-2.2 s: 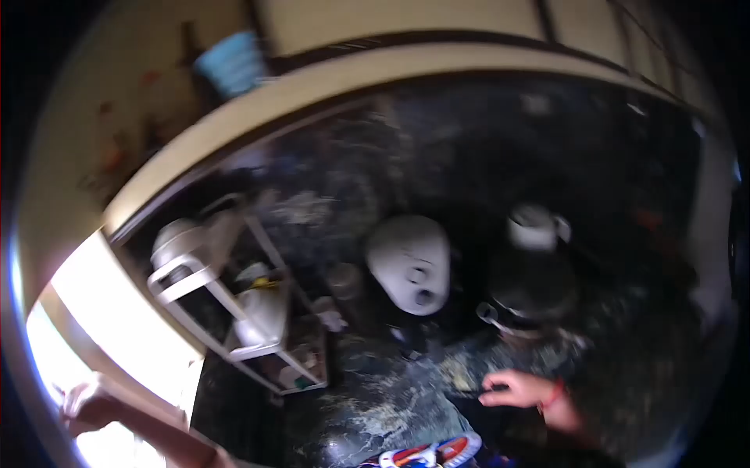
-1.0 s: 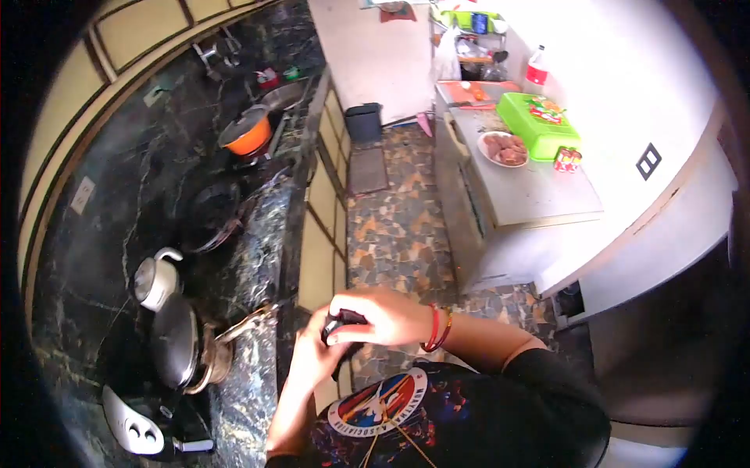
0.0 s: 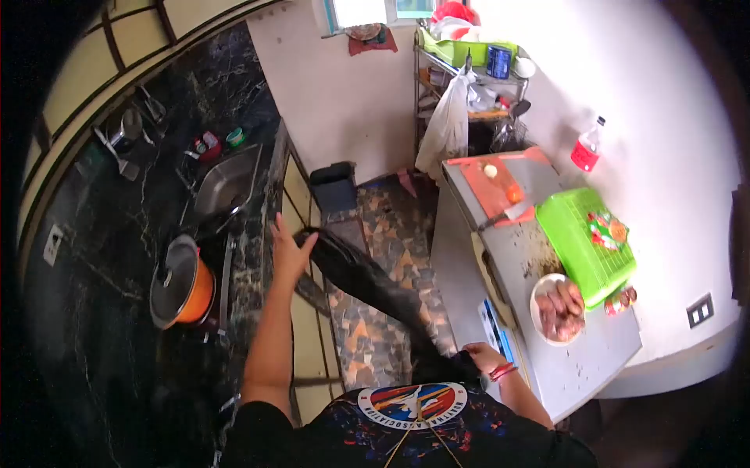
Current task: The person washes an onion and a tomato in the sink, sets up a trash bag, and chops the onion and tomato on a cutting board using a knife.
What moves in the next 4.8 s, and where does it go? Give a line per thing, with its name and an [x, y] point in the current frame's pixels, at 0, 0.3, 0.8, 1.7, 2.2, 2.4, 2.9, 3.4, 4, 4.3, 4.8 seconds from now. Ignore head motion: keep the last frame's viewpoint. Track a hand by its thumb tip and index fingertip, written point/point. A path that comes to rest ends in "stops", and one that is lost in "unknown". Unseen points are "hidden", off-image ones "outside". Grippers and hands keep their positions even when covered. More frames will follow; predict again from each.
black plastic trash bag: [377, 292] [383, 226] [354, 165] [363, 98] [361, 108] [358, 102] [360, 100] [354, 111] [346, 47] [360, 161] [358, 146]
left hand: [311, 234]/[278, 214] [383, 230]/[376, 226] [332, 158]/[329, 160] [359, 103]/[359, 103] [331, 109]/[334, 109] [314, 110]/[316, 111] [342, 114]/[344, 112] [314, 120]/[313, 117] [296, 59]/[294, 52] [307, 163]/[306, 163] [315, 149]/[313, 153]
right hand: [463, 357]/[458, 358] [404, 239]/[399, 244] [364, 146]/[363, 152] [377, 82]/[369, 91] [391, 101]/[389, 101] [399, 91]/[395, 92] [364, 79]/[366, 80] [384, 101]/[383, 103] [398, 44]/[397, 43] [400, 152]/[397, 155] [385, 133]/[384, 134]

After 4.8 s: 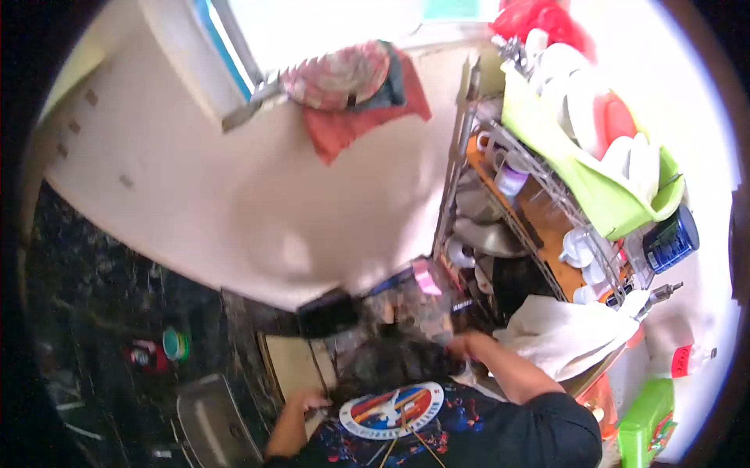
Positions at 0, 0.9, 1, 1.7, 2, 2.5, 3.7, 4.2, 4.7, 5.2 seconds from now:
black plastic trash bag: [393, 363] [335, 285] [310, 269] [422, 311] [407, 305] [364, 310] [307, 304] [319, 299] [335, 317] [356, 341]
left hand: [314, 364]/[310, 359] [221, 293]/[209, 274] [226, 317]/[202, 294] [387, 326]/[388, 324] [368, 334]/[372, 321] [325, 316]/[336, 302] [261, 317]/[245, 309] [277, 313]/[264, 307] [292, 333]/[282, 329] [314, 370]/[304, 370]
right hand: [440, 342]/[436, 340] [442, 234]/[433, 222] [439, 258]/[423, 242] [421, 342]/[409, 342] [415, 321]/[410, 323] [383, 320]/[380, 321] [337, 317]/[337, 317] [336, 303]/[335, 303] [353, 320]/[353, 319] [381, 320]/[378, 317]

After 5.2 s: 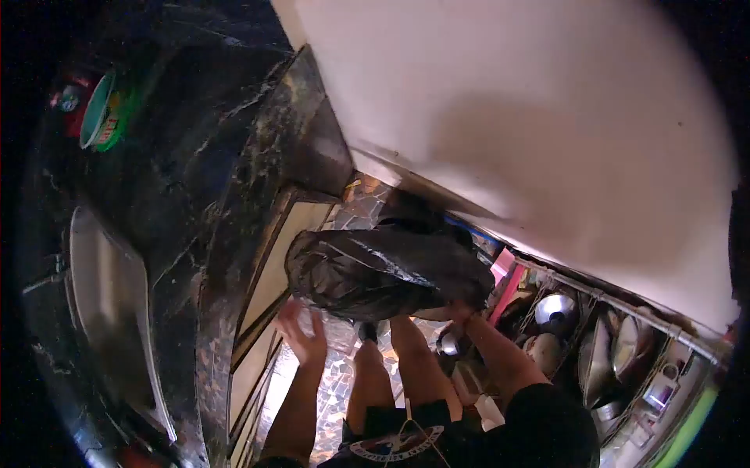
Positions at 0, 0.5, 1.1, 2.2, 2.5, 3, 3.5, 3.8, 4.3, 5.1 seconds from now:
black plastic trash bag: [387, 271] [398, 243] [409, 241] [417, 259] [410, 258] [415, 239] [425, 265] stops
dark gray trash bin: [410, 216] [410, 216] [410, 216] [410, 216] [410, 216] [419, 243] [429, 262] stops
left hand: [324, 316]/[309, 304] [405, 218]/[399, 206] [399, 225]/[403, 211] [358, 272]/[355, 262] [347, 292]/[346, 287] [342, 232]/[351, 233] [324, 305]/[330, 312] [367, 327]/[365, 323] outside outside
right hand: [442, 294]/[441, 285] [428, 289]/[425, 275] [437, 265]/[440, 250] [467, 293]/[470, 286] [459, 311]/[460, 304] [466, 262]/[454, 257] [496, 344]/[501, 341] [449, 430]/[459, 422] outside outside

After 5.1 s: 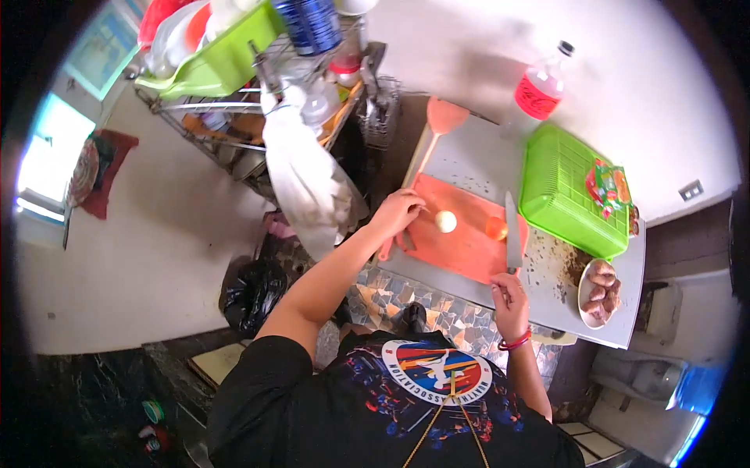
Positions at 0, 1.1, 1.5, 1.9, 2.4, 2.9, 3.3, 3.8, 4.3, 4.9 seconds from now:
black-handled kitchen knife: [512, 238] [512, 238] [512, 238] [512, 238] [511, 242] [528, 266] [492, 266] [470, 263] [473, 263] [472, 250]
peeled white onion: [445, 221] [445, 221] [445, 221] [445, 221] [445, 221] [461, 230] [457, 236] [463, 231] stops
left hand: [419, 210]/[422, 205] [211, 297]/[211, 300] [210, 296]/[199, 297] [207, 293]/[202, 294] [354, 279]/[358, 269] [468, 243]/[469, 222] [457, 244]/[459, 227] [458, 236]/[457, 224] stops
right hand: [496, 289]/[496, 282] [270, 264]/[267, 259] [295, 277]/[293, 269] [337, 287]/[336, 278] [500, 283]/[516, 270] [523, 288]/[534, 271] [491, 315]/[497, 298] [470, 316]/[478, 296] [474, 315]/[483, 294] [474, 296]/[481, 280]

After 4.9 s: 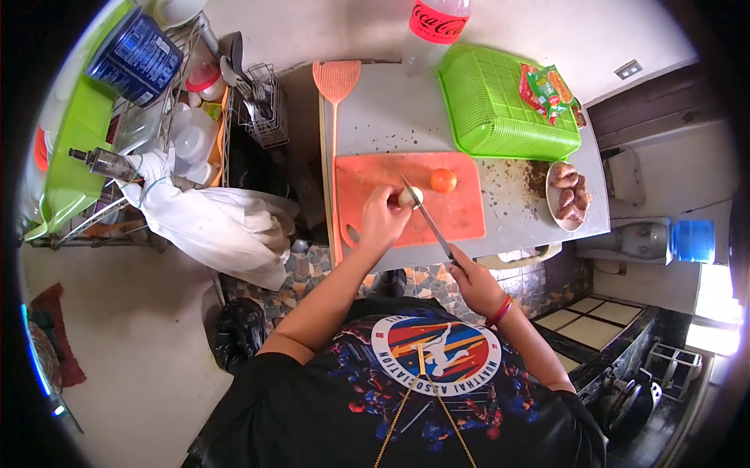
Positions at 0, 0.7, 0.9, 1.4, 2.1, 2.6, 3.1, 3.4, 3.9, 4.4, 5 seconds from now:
black-handled kitchen knife: [429, 220] [426, 220] [441, 221] [487, 215] [445, 236] [427, 234] [430, 239] [414, 226] [426, 239] [425, 232] [424, 227]
peeled white onion: [410, 198] [434, 196] [434, 196] [429, 188] [409, 212] [413, 210] [410, 211] [409, 211] [412, 209] stops
white onion half: hidden [408, 205] [394, 208] [383, 193] [368, 172] stops
left hand: [411, 205]/[400, 195] [416, 213]/[408, 197] [404, 219]/[404, 202] [423, 198]/[425, 174] [407, 218]/[402, 205] [406, 219]/[403, 209] [403, 219]/[399, 211] [398, 220]/[397, 210] [399, 219]/[396, 213] [406, 219]/[402, 211] [402, 221]/[398, 207]
right hand: [453, 269]/[452, 246] [445, 263]/[442, 240] [464, 273]/[463, 248] [501, 274]/[503, 250] [472, 285]/[467, 265] [450, 275]/[443, 260] [455, 288]/[452, 266] [438, 273]/[435, 255] [450, 293]/[450, 267] [456, 282]/[451, 261] [452, 271]/[449, 251]

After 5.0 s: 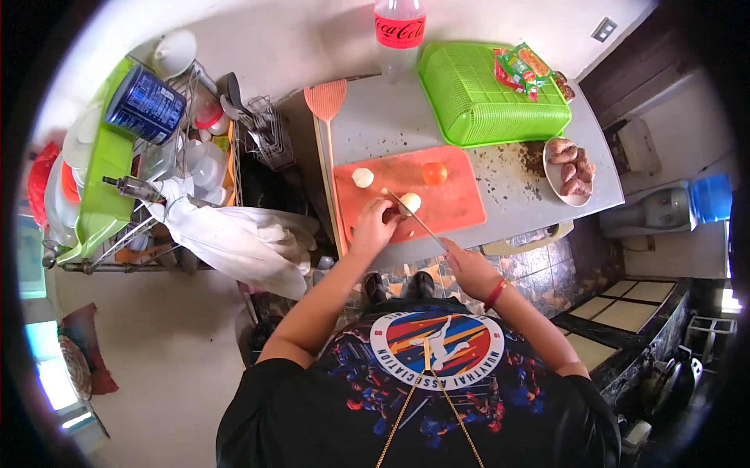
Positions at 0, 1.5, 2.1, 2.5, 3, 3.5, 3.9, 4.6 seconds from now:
black-handled kitchen knife: [417, 219] [437, 224] [434, 226] [429, 226] [437, 206] [469, 244] [424, 239] [435, 219]
peeled white onion: [409, 204] [411, 204] [414, 202] [414, 202] [414, 202] [414, 202] [414, 202] [430, 198]
red-orange tomato: [434, 173] [434, 173] [434, 173] [434, 173] [434, 173] [439, 173] [441, 171] [389, 209]
left hand: [399, 217]/[393, 204] [411, 212]/[409, 199] [413, 210]/[404, 200] [409, 212]/[403, 202] [412, 212]/[406, 195] [432, 187]/[449, 172] [430, 193]/[445, 168] [401, 220]/[390, 198]
right hand: [450, 257]/[445, 238] [463, 261]/[457, 249] [463, 270]/[459, 255] [454, 269]/[452, 251] [463, 252]/[460, 237] [505, 287]/[498, 274] [453, 270]/[449, 260] [456, 258]/[451, 260]

